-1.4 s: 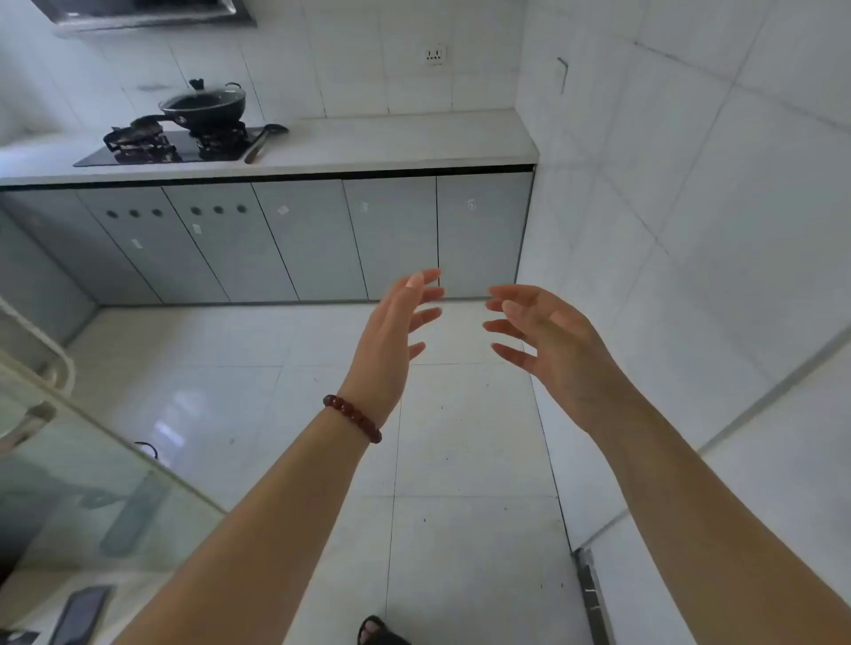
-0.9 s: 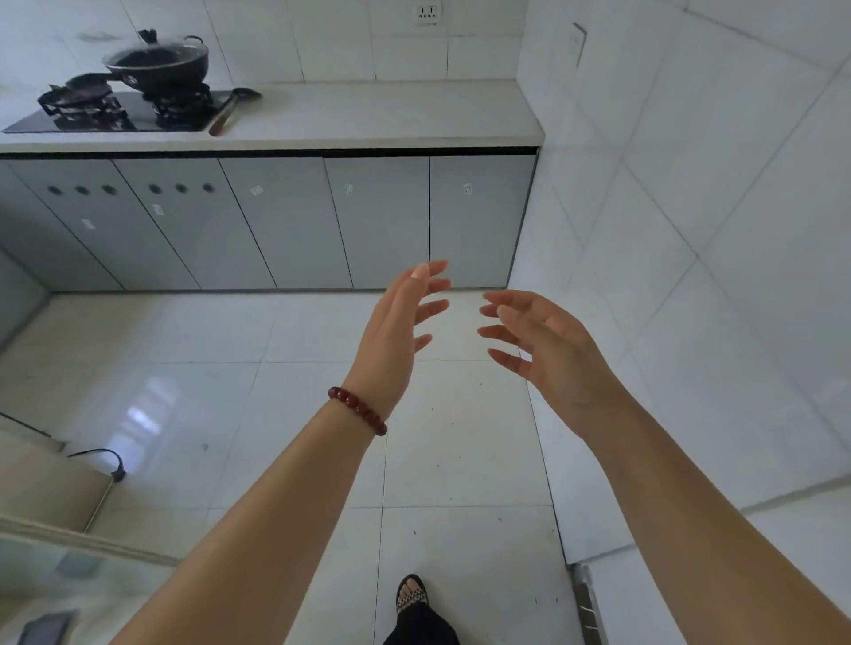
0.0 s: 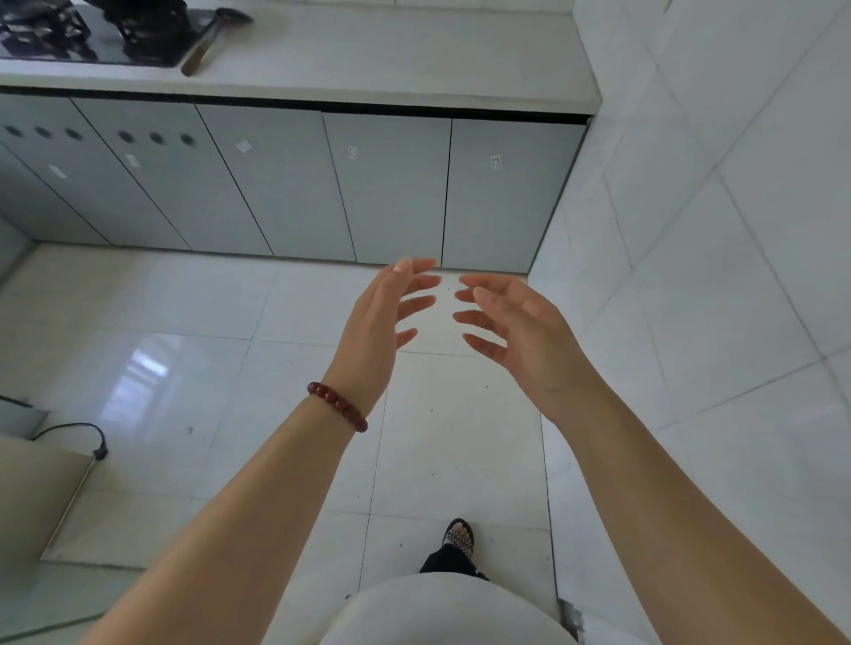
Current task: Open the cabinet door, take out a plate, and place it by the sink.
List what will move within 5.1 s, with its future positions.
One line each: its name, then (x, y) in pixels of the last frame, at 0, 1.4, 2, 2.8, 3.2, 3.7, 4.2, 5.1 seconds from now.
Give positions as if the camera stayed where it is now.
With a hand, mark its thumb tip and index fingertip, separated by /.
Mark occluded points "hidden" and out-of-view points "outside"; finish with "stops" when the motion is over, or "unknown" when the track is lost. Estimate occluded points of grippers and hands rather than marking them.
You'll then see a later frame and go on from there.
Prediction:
left hand: (405, 259)/(440, 261) (406, 59)/(427, 76) (418, 17)/(432, 27) outside outside outside/(469, 3) (473, 28)/(488, 34) (446, 102)/(462, 115)
right hand: (472, 289)/(460, 281) (440, 92)/(433, 88) (444, 32)/(440, 36) outside/(450, 3) outside (478, 9)/(475, 7) (507, 53)/(504, 51) (482, 118)/(483, 113)

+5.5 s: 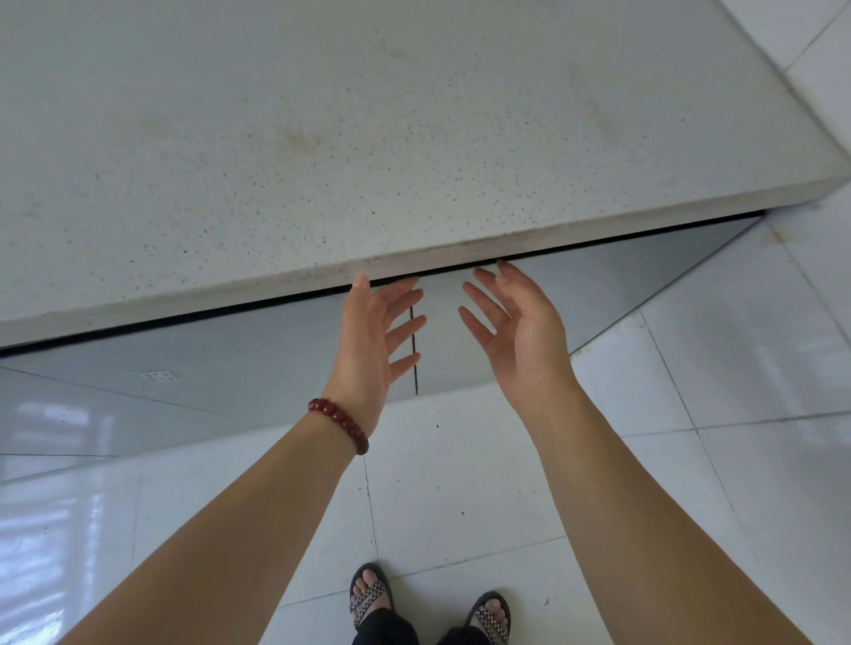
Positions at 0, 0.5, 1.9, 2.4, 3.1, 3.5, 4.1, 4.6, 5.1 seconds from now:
gray cabinet door with black trim: (574, 293) (573, 291) (608, 361) (649, 399) (720, 432) (739, 443) (763, 446) (776, 413) (776, 413)
left hand: (366, 273)/(423, 277) (350, 283)/(406, 292) (496, 391)/(510, 381) (634, 515)/(591, 475) outside/(830, 603) outside outside outside (826, 442)/(733, 401)
right hand: (494, 281)/(493, 258) (488, 284)/(485, 254) (627, 442)/(601, 415) (760, 550)/(707, 511) outside outside outside outside outside/(839, 448)

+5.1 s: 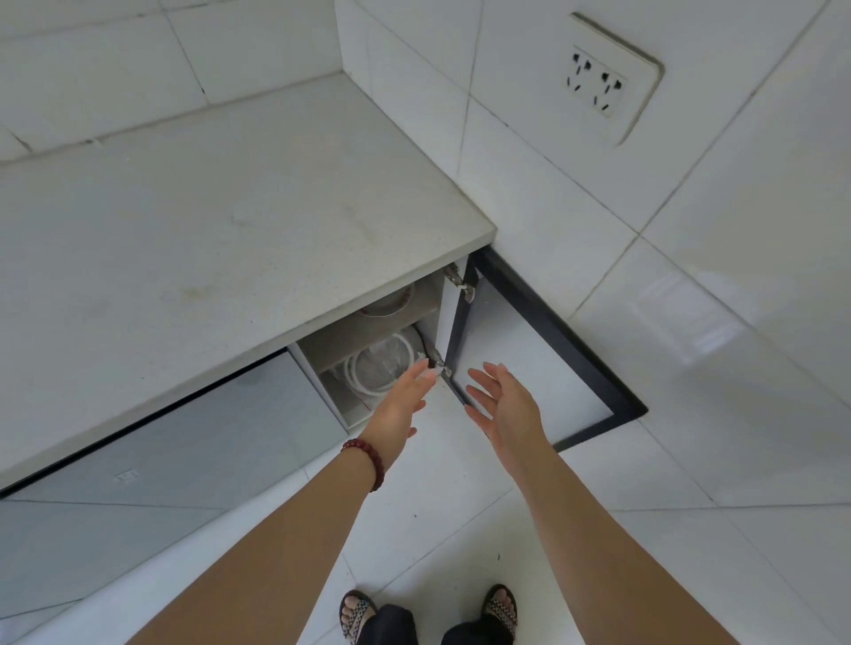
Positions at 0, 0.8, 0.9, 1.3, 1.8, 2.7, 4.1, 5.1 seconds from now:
white plate with red floral pattern: (387, 303) (387, 303) (387, 303) (387, 303) (387, 303) (385, 315) (389, 328) (430, 337)
left hand: (427, 364)/(427, 360) (388, 324)/(388, 314) (388, 326)/(388, 317) (371, 329)/(380, 323) (364, 313)/(370, 308) (343, 320)/(359, 312) (336, 316)/(347, 316) (348, 327)/(363, 341)
right hand: (497, 367)/(480, 364) (435, 311)/(422, 314) (425, 314)/(413, 316) (417, 322)/(407, 322) (412, 307)/(406, 306) (420, 306)/(410, 302) (425, 304)/(423, 299) (479, 313)/(474, 329)

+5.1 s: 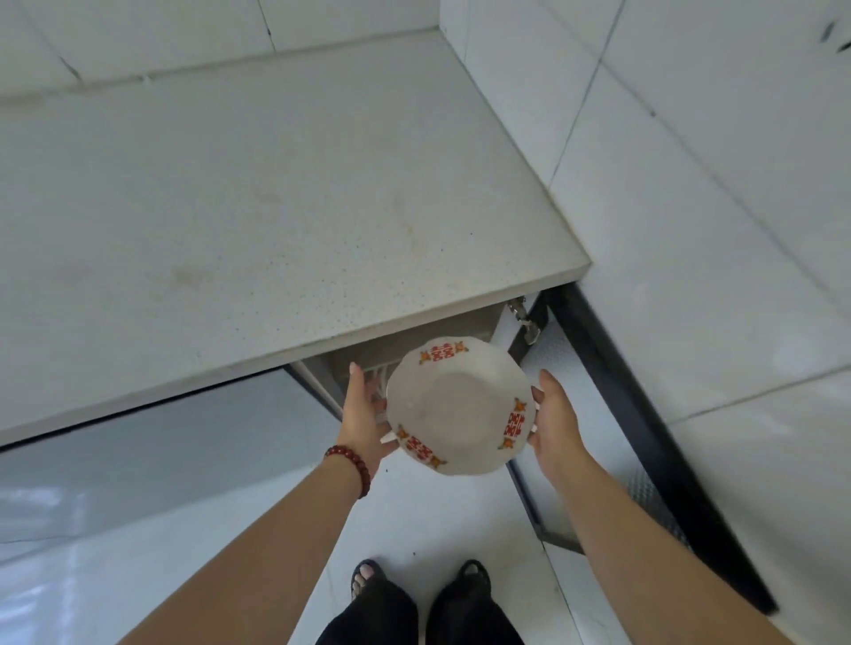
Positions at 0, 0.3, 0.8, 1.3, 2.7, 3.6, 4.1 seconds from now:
white plate with red floral pattern: (460, 404) (483, 395) (422, 332) (14, 414) hidden hidden hidden
left hand: (357, 361)/(380, 375) (352, 343)/(386, 363) (186, 304)/(277, 313) outside unknown
right hand: (539, 378)/(528, 390) (593, 356)/(585, 345) (548, 252)/(508, 258) (118, 279)/(162, 284) unknown

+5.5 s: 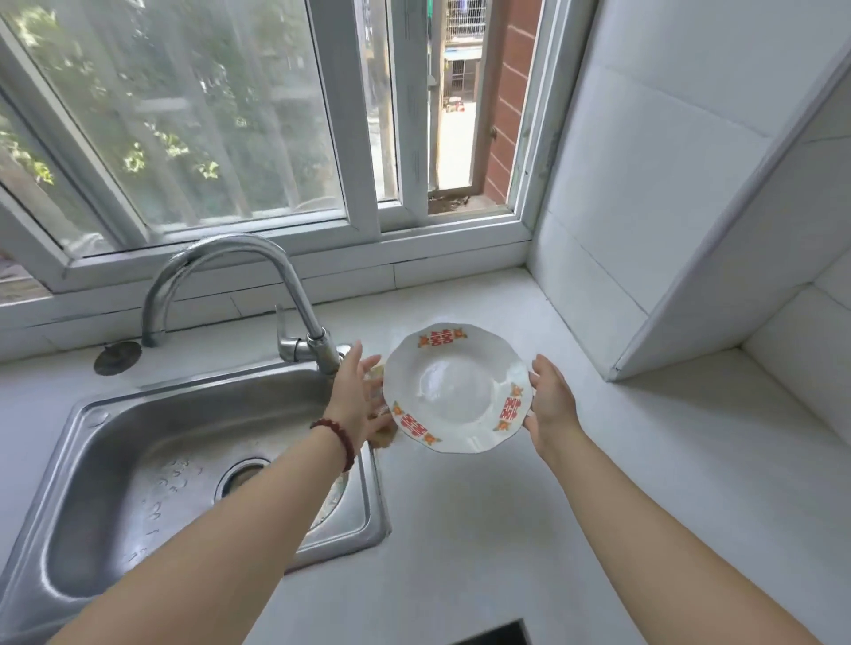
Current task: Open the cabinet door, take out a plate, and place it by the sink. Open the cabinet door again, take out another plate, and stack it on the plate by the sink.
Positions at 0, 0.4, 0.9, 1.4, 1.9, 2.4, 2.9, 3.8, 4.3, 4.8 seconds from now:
white plate with red floral pattern: (457, 387) (456, 325) (453, 308) (453, 307) (450, 308) (450, 308) (450, 308) hidden hidden hidden
left hand: (360, 343)/(388, 358) (383, 287)/(397, 307) (392, 278)/(404, 292) (395, 278)/(406, 293) (393, 262)/(405, 274) (384, 309)/(417, 312) (400, 644)/(479, 639) unknown
right hand: (533, 362)/(530, 357) (514, 302)/(516, 301) (503, 291)/(506, 287) (502, 290)/(505, 287) (506, 284)/(508, 279) (490, 336)/(487, 326) outside unknown

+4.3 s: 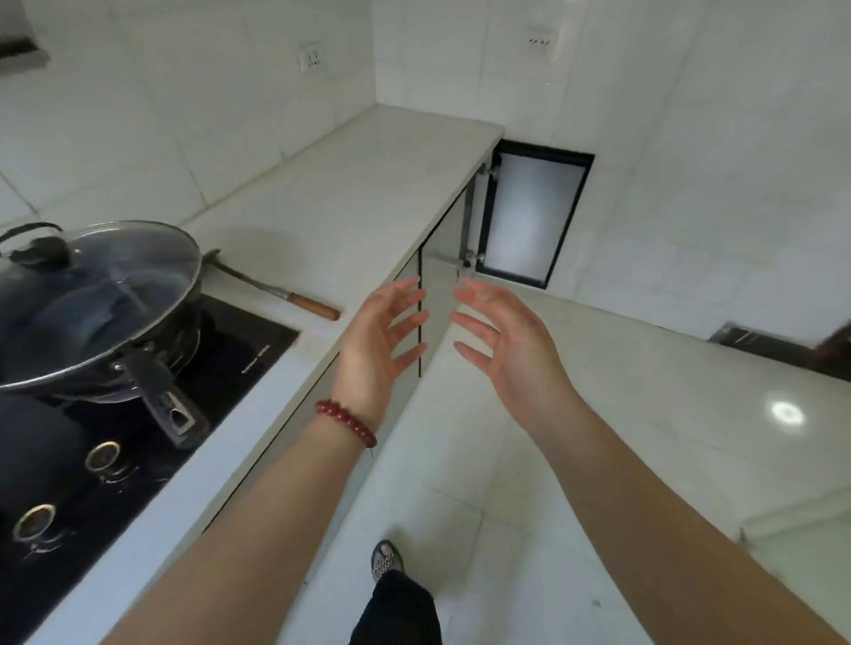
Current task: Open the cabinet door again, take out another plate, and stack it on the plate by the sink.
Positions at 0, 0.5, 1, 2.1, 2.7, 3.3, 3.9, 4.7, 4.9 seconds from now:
left hand: (396, 289)/(423, 279) (476, 153)/(496, 157) (539, 126)/(555, 128) (555, 61)/(565, 61) (524, 65)/(524, 69) (515, 103)/(513, 105) (490, 183)/(487, 183) (474, 200)/(471, 197) (473, 201)/(468, 198)
right hand: (473, 293)/(459, 282) (527, 170)/(521, 164) (584, 133)/(579, 126) (581, 65)/(576, 62) (538, 65)/(534, 61) (520, 104)/(516, 102) (494, 181)/(490, 178) (478, 195)/(474, 195) (472, 198)/(468, 198)

